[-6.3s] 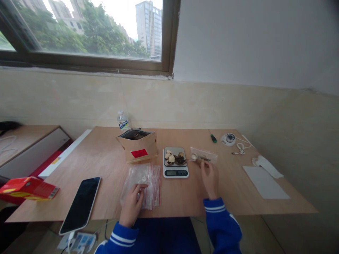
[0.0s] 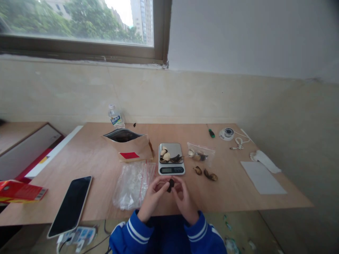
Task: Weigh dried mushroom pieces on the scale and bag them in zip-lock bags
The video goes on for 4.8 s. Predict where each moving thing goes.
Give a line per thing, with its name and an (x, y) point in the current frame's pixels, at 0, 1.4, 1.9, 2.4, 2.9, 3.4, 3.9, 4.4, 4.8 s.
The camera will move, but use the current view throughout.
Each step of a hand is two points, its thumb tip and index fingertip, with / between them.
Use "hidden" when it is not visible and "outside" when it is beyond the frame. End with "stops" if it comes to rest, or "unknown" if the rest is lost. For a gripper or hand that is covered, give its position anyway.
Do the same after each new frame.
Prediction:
clear zip-lock bag: (132, 185) (132, 185) (131, 185) (131, 189) (134, 201) (143, 198) (140, 196) (137, 195) (140, 193)
round dark mushroom piece with tan inside: (171, 185) (174, 154) (174, 154) (174, 154) (174, 154) (174, 154) (173, 155) hidden hidden
round pale mushroom piece: (166, 157) (166, 157) (166, 157) (166, 157) (166, 157) (166, 157) (166, 157) (167, 158) (149, 172)
dark mushroom strip: hidden (177, 160) (177, 160) (177, 160) (177, 160) (176, 162) (154, 184) (152, 185) (152, 187)
left hand: (169, 183)/(171, 178) (142, 186)/(144, 182) (147, 190)/(144, 191) (150, 188)/(148, 195) (142, 188)/(142, 198) (151, 184)/(152, 192) (148, 186)/(150, 194) (145, 186)/(147, 195) (145, 185)/(147, 193)
right hand: (175, 188)/(175, 178) (199, 183)/(195, 181) (200, 182)/(195, 181) (164, 189)/(163, 185) (179, 174)/(176, 167) (180, 162)/(179, 160) (169, 162)/(166, 159) (165, 161)/(165, 158) (167, 157)/(165, 153)

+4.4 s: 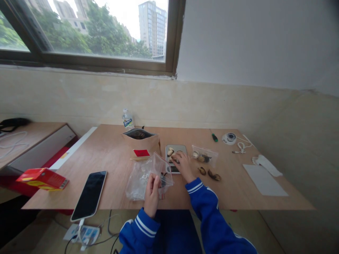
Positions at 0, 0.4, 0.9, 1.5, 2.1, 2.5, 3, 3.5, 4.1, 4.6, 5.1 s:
clear zip-lock bag: (158, 175) (159, 174) (157, 174) (158, 173) (159, 173) (156, 174) (167, 179) (172, 184) (176, 184) (179, 186) (180, 186)
round pale mushroom piece: (174, 157) (160, 166) (155, 170) (156, 168) hidden hidden hidden hidden hidden hidden hidden
folded pale mushroom piece: (170, 152) (170, 152) (170, 152) (170, 152) (197, 146) (153, 165) hidden hidden hidden hidden hidden
small dark mushroom piece: hidden hidden (181, 154) (162, 174) hidden hidden hidden hidden hidden hidden hidden
left hand: (158, 176)/(159, 185) (157, 176)/(158, 184) (153, 176)/(154, 185) (155, 176)/(156, 183) (156, 173)/(157, 182) (151, 173)/(152, 182) (155, 177)/(158, 180) (161, 172)/(163, 172) (161, 174)/(163, 171) (162, 175)/(161, 175) (163, 177)/(163, 175)
right hand: (173, 159)/(172, 157) (176, 153)/(174, 151) (181, 154)/(181, 153) (179, 150)/(176, 144) (201, 146)/(198, 144) (186, 158)/(180, 154) (182, 170)/(174, 171) (187, 176)/(181, 176) (193, 181)/(187, 177) (197, 177)/(195, 176) (198, 181)/(194, 178)

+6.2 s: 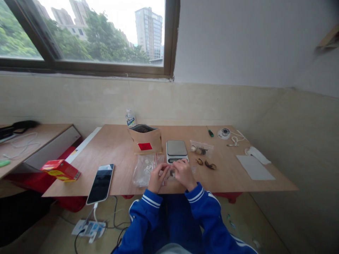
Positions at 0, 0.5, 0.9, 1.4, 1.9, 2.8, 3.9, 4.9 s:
clear zip-lock bag: (172, 174) (173, 176) (174, 176) (173, 177) (174, 178) (173, 179) (174, 179) (178, 178)
right hand: (173, 165)/(172, 170) (175, 166)/(175, 171) (175, 168)/(175, 169) (176, 170)/(177, 173) (179, 169)/(179, 174) (175, 169)/(175, 173) (176, 175)/(176, 167) (187, 173)/(186, 173)

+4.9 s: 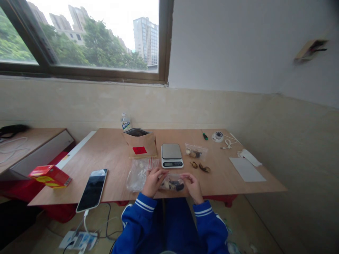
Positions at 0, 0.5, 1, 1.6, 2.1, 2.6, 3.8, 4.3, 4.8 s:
clear zip-lock bag: (173, 182) (172, 182) (173, 182) (172, 182) (171, 180) (172, 177) (197, 154) stops
small curled brown mushroom piece: (194, 164) (194, 164) (194, 164) (194, 164) (194, 164) (194, 164) (194, 165) (187, 158) (170, 151)
long curled brown mushroom piece: (204, 168) (204, 168) (204, 168) (204, 168) (204, 168) (204, 168) hidden hidden (174, 152)
left hand: (166, 175)/(169, 173) (164, 175)/(169, 174) (168, 176)/(168, 177) (167, 176)/(166, 177) (167, 177)/(168, 177) (163, 171)/(165, 171) (155, 180)/(158, 180) (151, 183)/(154, 183) (146, 181)/(148, 180)
right hand: (182, 176)/(180, 176) (183, 176)/(181, 176) (183, 175)/(180, 174) (178, 175)/(177, 174) (171, 176)/(172, 179) (176, 171)/(174, 175) (196, 166)/(198, 161) (185, 161)/(183, 156) (174, 151)/(174, 147)

